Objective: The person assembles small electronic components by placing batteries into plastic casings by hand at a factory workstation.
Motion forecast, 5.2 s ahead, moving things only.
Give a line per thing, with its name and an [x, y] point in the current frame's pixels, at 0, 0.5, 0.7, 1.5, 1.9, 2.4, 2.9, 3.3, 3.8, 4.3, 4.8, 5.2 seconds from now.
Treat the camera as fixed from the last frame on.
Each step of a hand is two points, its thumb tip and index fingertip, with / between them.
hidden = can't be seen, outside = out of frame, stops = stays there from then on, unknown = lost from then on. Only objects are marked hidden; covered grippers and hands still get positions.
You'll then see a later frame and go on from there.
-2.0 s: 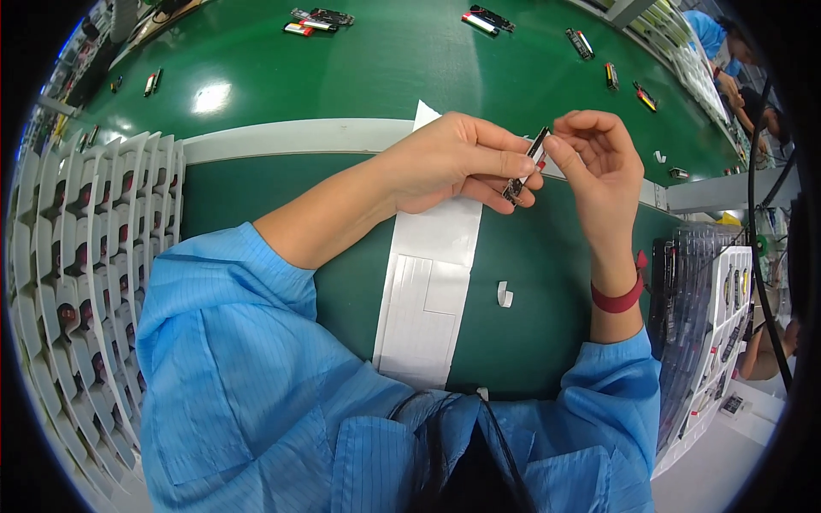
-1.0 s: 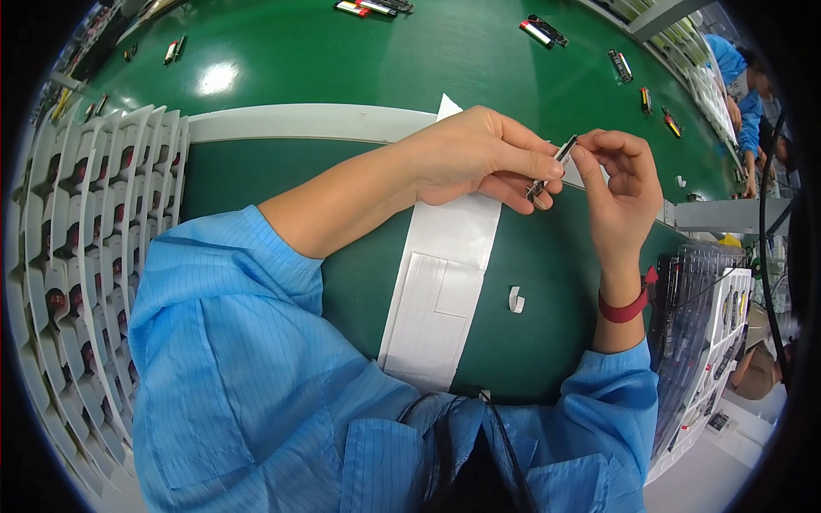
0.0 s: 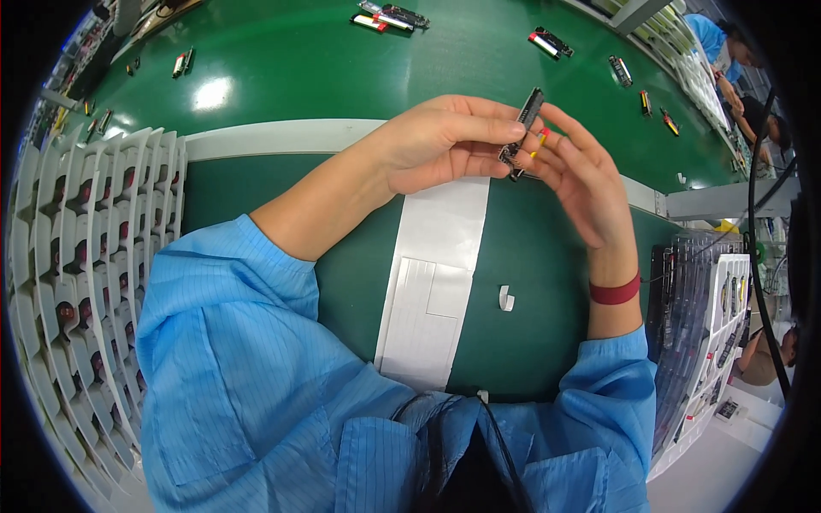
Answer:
black circuit board with battery: [526, 133] [547, 181] [551, 156] [553, 163] [546, 159] [579, 125] [602, 129] [626, 156] stops
black circuit board with battery: [402, 17] [402, 17] [402, 17] [402, 17] [402, 17] [402, 17] [428, 58] [448, 92] [486, 99] [529, 194] [529, 191] [518, 191]
small white adhesive tape strip: hidden hidden hidden hidden hidden hidden hidden hidden hidden [539, 193] [537, 173] [532, 176]
left hand: [522, 125]/[541, 132] [527, 152]/[545, 166] [535, 155]/[543, 144] [539, 173]/[539, 151] [536, 194]/[542, 169] [525, 103]/[525, 91] [526, 42]/[530, 36] [457, 48]/[457, 47] [481, 74]/[482, 69] [523, 168]/[530, 158] [514, 159]/[525, 164] [517, 161]/[525, 165]
right hand: [561, 142]/[552, 107] [580, 188]/[566, 131] [566, 151]/[571, 120] [560, 146]/[573, 127] [550, 145]/[571, 125] [599, 125]/[605, 110] [616, 120]/[626, 113] [496, 232]/[494, 217] [445, 270]/[444, 246] [580, 205]/[594, 182] [570, 175]/[577, 159] [564, 176]/[572, 163]

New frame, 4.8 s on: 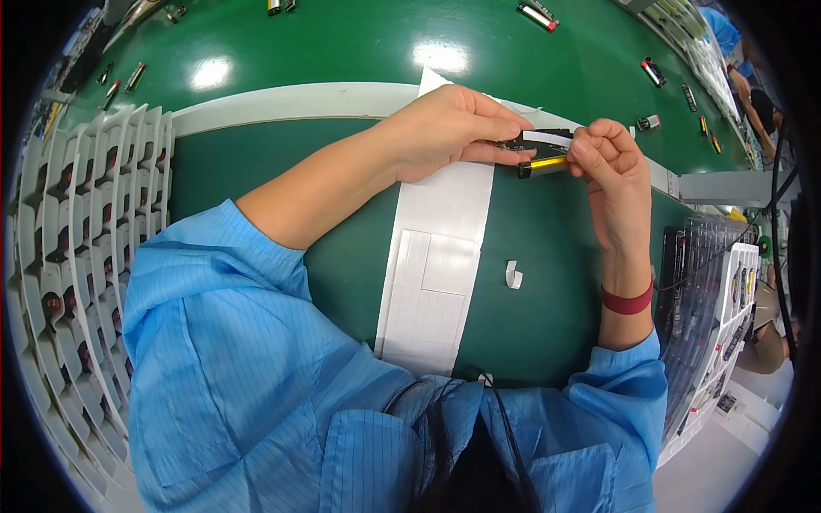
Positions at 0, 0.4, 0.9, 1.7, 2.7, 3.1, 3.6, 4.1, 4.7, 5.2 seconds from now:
black circuit board with battery: [541, 151] [533, 152] [541, 152] [553, 179] [536, 188] [536, 157] [547, 139] [561, 168] [559, 154] [551, 150]
small white adhesive tape strip: [546, 139] [539, 143] [542, 143] [553, 159] [548, 162] [561, 170] [686, 142] stops
left hand: [521, 125]/[532, 131] [523, 127]/[531, 133] [524, 144]/[531, 138] [554, 169]/[559, 178] [551, 174]/[551, 192] [539, 146]/[548, 167] [532, 129]/[548, 138] [537, 150]/[551, 162] [542, 157]/[549, 134] [543, 158]/[550, 138]
right hand: [581, 144]/[589, 128] [575, 145]/[583, 132] [568, 143]/[584, 132] [569, 153]/[581, 132] [572, 164]/[578, 152] [584, 167]/[594, 161] [560, 135]/[561, 106] [581, 161]/[578, 127] [560, 139]/[580, 123] [557, 135]/[579, 125]

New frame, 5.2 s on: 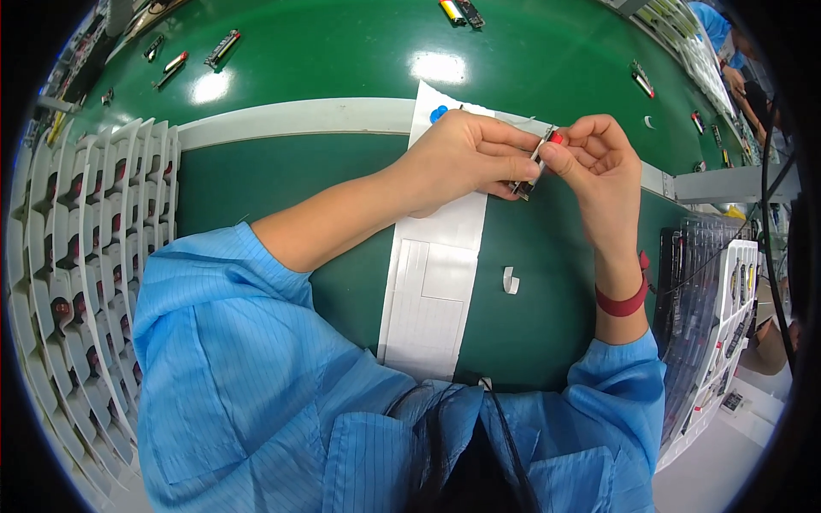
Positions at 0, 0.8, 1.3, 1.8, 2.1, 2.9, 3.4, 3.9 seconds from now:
black circuit board with battery: [536, 162] [593, 114] [601, 114] [636, 136] stops
black circuit board with battery: [460, 12] [460, 12] [450, 15] [444, 17] [511, 84] [529, 171] [524, 168] [524, 165]
left hand: [534, 168]/[541, 148] [536, 97]/[536, 87] [494, 19]/[487, 17] [441, 12]/[429, 7] [491, 69]/[493, 66] [518, 149]/[527, 148] [514, 145]/[523, 148] [517, 158]/[521, 152]
right hand: [547, 145]/[568, 135] [612, 111]/[609, 108] [607, 107]/[609, 99] [435, 266]/[427, 239] [435, 271]/[428, 251] [574, 155]/[587, 143] [563, 157]/[572, 146] [556, 159]/[572, 149]

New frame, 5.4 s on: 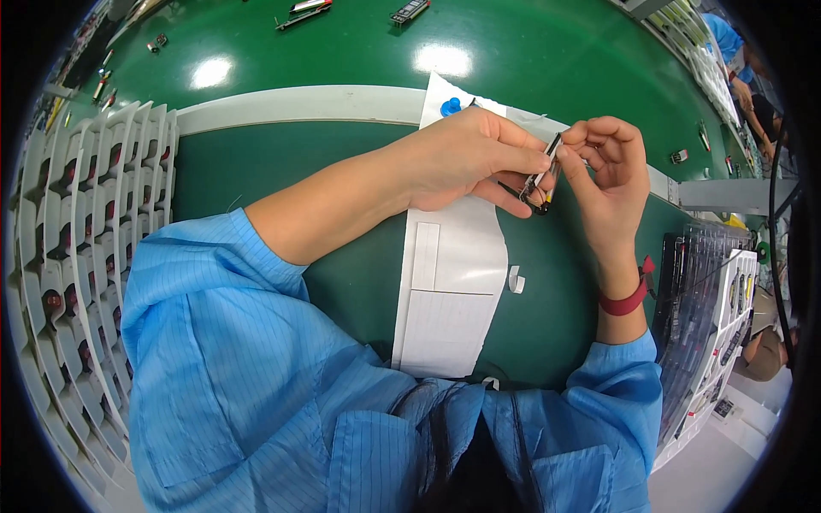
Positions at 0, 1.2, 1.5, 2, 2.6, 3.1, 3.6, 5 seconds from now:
black circuit board with battery: [543, 177] [565, 134] [564, 128] [565, 156] [558, 147] [555, 141] [562, 140] [630, 111]
black circuit board with battery: [304, 12] [304, 12] [304, 12] [304, 12] [304, 12] [304, 12] [304, 12] [494, 25]
small white adhesive tape strip: [553, 151] [648, 118] [675, 110] stops
left hand: [551, 154]/[556, 176] [547, 131]/[563, 134] [540, 126]/[555, 131] [534, 139]/[556, 145] [546, 158]/[547, 137] [544, 176]/[549, 153] [544, 169]/[553, 137] [478, 34]/[465, 26]
right hand: [565, 149]/[588, 123] [613, 119]/[618, 96] [566, 124]/[574, 96] [595, 146]/[584, 110] [567, 129]/[587, 115] [564, 127]/[581, 119] [564, 129]/[590, 119] [643, 105]/[653, 106]

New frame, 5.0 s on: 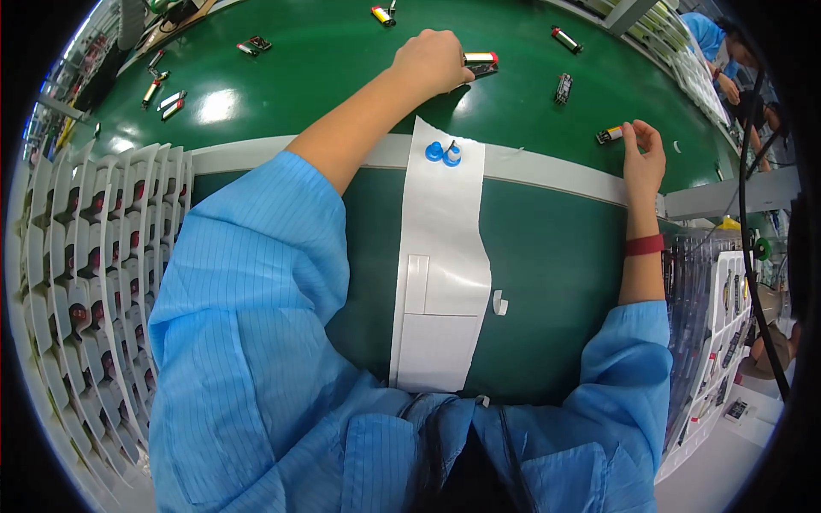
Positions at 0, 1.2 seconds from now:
black circuit board with battery: [612, 133] [626, 167]
black circuit board with battery: [478, 64] [504, 111]
left hand: [465, 73]/[454, 65] [494, 87]/[493, 85]
right hand: [627, 125]/[637, 124] [427, 277]/[429, 246]

